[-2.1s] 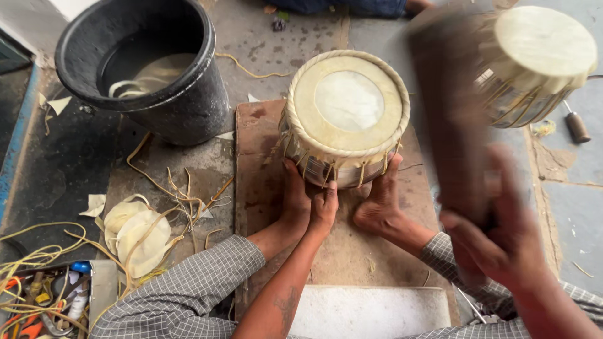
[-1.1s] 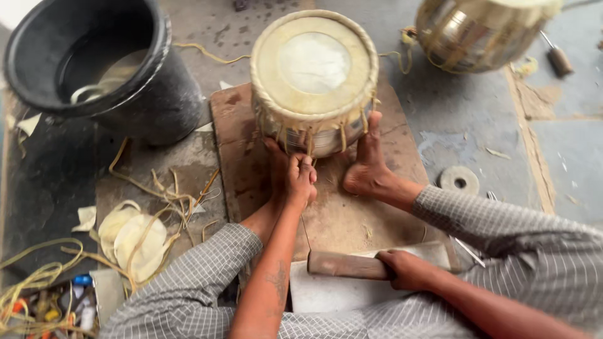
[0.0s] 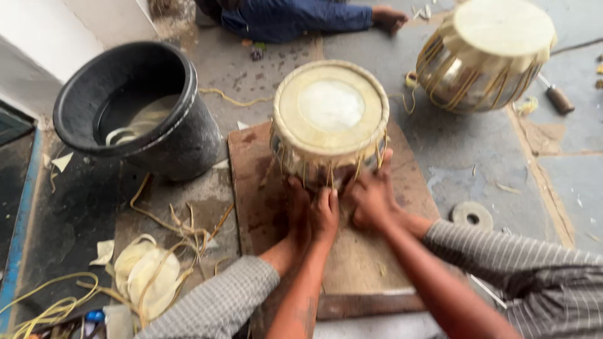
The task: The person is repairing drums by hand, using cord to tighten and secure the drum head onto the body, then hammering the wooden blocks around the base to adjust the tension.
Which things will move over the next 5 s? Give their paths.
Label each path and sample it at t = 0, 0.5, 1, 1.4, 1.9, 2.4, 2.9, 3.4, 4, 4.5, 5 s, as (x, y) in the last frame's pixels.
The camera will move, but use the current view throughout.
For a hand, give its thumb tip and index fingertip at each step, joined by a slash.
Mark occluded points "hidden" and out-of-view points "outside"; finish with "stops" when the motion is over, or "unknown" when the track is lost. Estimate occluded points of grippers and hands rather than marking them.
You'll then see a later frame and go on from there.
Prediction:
steel tabla drum with braided rim and yellow lacing: (330, 124) (338, 129) (332, 133) (328, 126) (326, 126) (329, 123) (335, 132) (334, 125) (337, 118) (339, 115) (339, 112)
long dark wooden mallet stick: (386, 303) (386, 303) (386, 303) (386, 303) (410, 291) (359, 188) (407, 308) (411, 316) stops
left hand: (334, 193)/(332, 195) (338, 195)/(338, 195) (337, 201)/(337, 202) (334, 177)/(336, 190) (313, 180)/(326, 203) (327, 190)/(312, 184) (332, 172)/(344, 177) (327, 174)/(336, 178) (328, 177)/(336, 180) (329, 175)/(336, 181) (338, 171)/(345, 176)
right hand: (353, 194)/(357, 188) (353, 193)/(354, 199) (346, 183)/(351, 177) (356, 265)/(349, 238) (426, 307)/(409, 281) (372, 215)/(364, 170) (423, 315)/(392, 296) (369, 210)/(367, 187) (377, 168)/(378, 172) (398, 168)/(396, 168) (407, 169)/(405, 168)

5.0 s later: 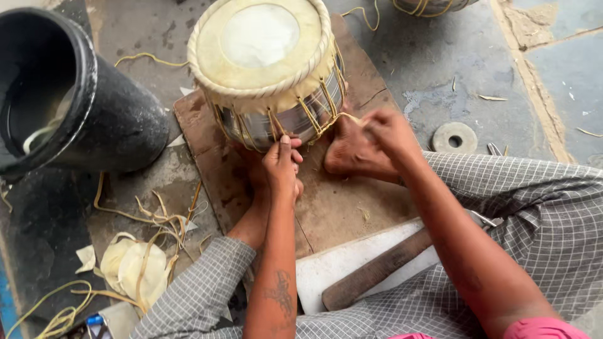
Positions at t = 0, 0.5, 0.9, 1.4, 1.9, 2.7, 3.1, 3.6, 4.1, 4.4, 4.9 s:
steel tabla drum with braided rim and yellow lacing: (269, 71) (270, 79) (273, 84) (278, 87) (272, 87) (264, 80) (256, 82) (253, 83) (259, 85) (258, 83) (265, 86)
left hand: (286, 140)/(298, 143) (287, 146)/(299, 149) (286, 140)/(299, 141) (288, 135)/(300, 138) (286, 114)/(298, 123) (274, 76)/(290, 82) (273, 72)/(291, 76) (288, 61)/(298, 64) (297, 54)/(300, 62) (295, 53)/(296, 64) (292, 59)/(297, 74)
right hand: (362, 119)/(360, 118) (333, 139)/(340, 140) (323, 217)/(310, 215) (325, 147)/(331, 147) (320, 196)/(331, 196) (312, 136)/(316, 143) (316, 141)/(322, 139) (327, 137)/(316, 126) (309, 138)/(302, 128) (317, 139)/(319, 135) (318, 133)/(318, 126)

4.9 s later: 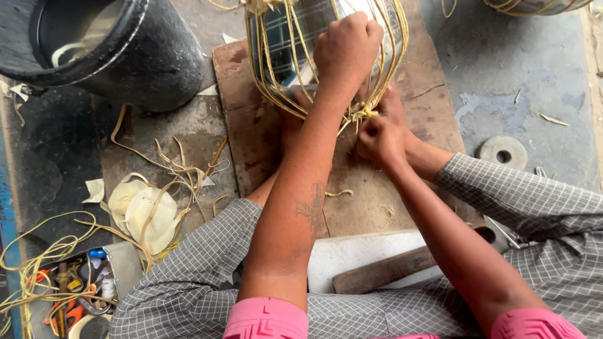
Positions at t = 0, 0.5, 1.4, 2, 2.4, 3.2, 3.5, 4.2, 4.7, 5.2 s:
steel tabla drum with braided rim and yellow lacing: (325, 42) (321, 38) (328, 44) (320, 55) (324, 59) (315, 45) (306, 38) (311, 35) (316, 53) (327, 45)
left hand: (364, 17)/(363, 36) (361, 15)/(359, 35) (351, 25)/(350, 50) (334, 148)/(339, 152) (330, 152)/(333, 150) (306, 122)/(302, 127) (310, 117)/(305, 117) (331, 121)/(337, 118) (342, 154)/(348, 156) (324, 167)/(319, 156)
right hand: (364, 107)/(367, 100) (358, 110)/(358, 99) (339, 143)/(333, 143) (387, 243)/(384, 241) (367, 258)/(372, 253) (342, 237)/(351, 252) (350, 272)/(358, 289) (388, 315)/(387, 337) (336, 162)/(367, 106) (331, 140)/(323, 128)

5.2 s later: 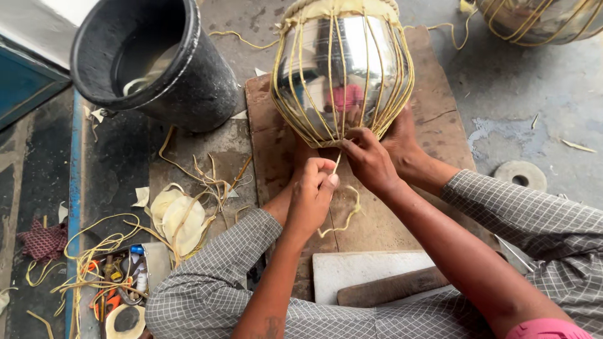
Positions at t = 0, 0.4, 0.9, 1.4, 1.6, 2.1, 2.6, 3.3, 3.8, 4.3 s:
steel tabla drum with braided rim and yellow lacing: (341, 68) (344, 65) (345, 62) (347, 62) (343, 63) (338, 91) (343, 79) (327, 79) (326, 86) (333, 107)
long dark wooden mallet stick: (413, 282) (413, 282) (413, 282) (413, 282) (413, 282) (413, 282) (413, 282) (413, 282) (413, 282) (426, 288)
left hand: (335, 175)/(330, 166) (327, 143)/(324, 139) (348, 126)/(342, 128) (342, 142)/(340, 144) (349, 177)/(345, 175) (354, 185)/(353, 184) (328, 160)/(325, 165) (334, 153)/(328, 143) (331, 138)/(326, 144) (327, 125)/(323, 131)
right hand: (344, 153)/(337, 142) (346, 136)/(353, 125) (346, 133)/(359, 122) (350, 133)/(362, 116) (351, 132)/(355, 120) (385, 73)/(385, 63) (361, 134)/(368, 129) (331, 156)/(336, 150) (400, 246)/(394, 232) (434, 307)/(414, 277)

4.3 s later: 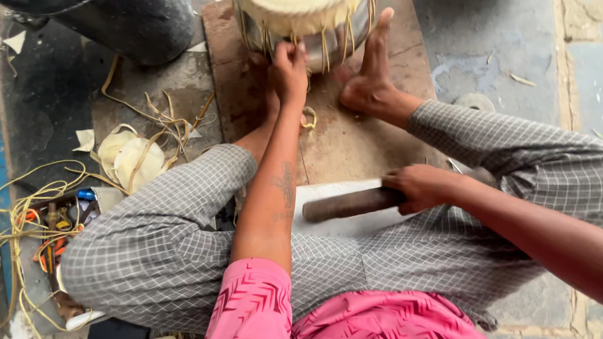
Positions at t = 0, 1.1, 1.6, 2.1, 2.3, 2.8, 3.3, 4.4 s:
steel tabla drum with braided rim and yellow lacing: (306, 24) outside outside outside outside outside outside outside
long dark wooden mallet stick: (398, 195) (324, 24) (344, 92) (341, 135) stops
left hand: (301, 44)/(297, 53) (293, 57)/(301, 65) (295, 56)/(302, 60) (304, 55)/(309, 57) (306, 55)/(307, 58) (310, 56)/(305, 61) (331, 83)/(328, 69) (308, 70)/(314, 66)
right hand: (404, 210)/(387, 188) (334, 73)/outside (347, 110)/(341, 63) (351, 146)/(351, 144) (330, 60)/(339, 55) (329, 60)/(337, 53) (323, 65)/(325, 62) (317, 67)/(324, 53)

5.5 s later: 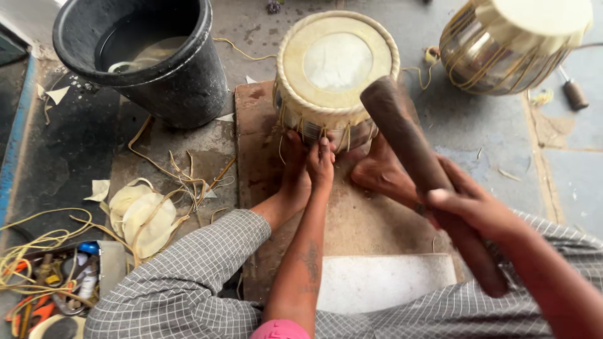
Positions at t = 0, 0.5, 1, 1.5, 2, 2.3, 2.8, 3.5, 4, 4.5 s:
long dark wooden mallet stick: (433, 186) (389, 137) (411, 125) (380, 149) (379, 192) (381, 264) (380, 272) stops
left hand: (327, 140)/(333, 142) (325, 139)/(331, 153) (321, 145)/(316, 143) (322, 147)/(294, 140) (319, 149)/(301, 146) (321, 147)/(323, 151) (332, 143)/(330, 148) (331, 152)/(334, 150) (335, 158)/(335, 154) (341, 142)/(348, 145)
right hand: (432, 196)/(418, 165) (386, 152)/(398, 100) (408, 129)/(437, 82) (373, 166)/(379, 115) (383, 218)/(381, 173) (389, 269)/(375, 251) (346, 137)/(356, 137) (341, 156)/(347, 154) (348, 139)/(353, 129) (380, 257)/(366, 233)

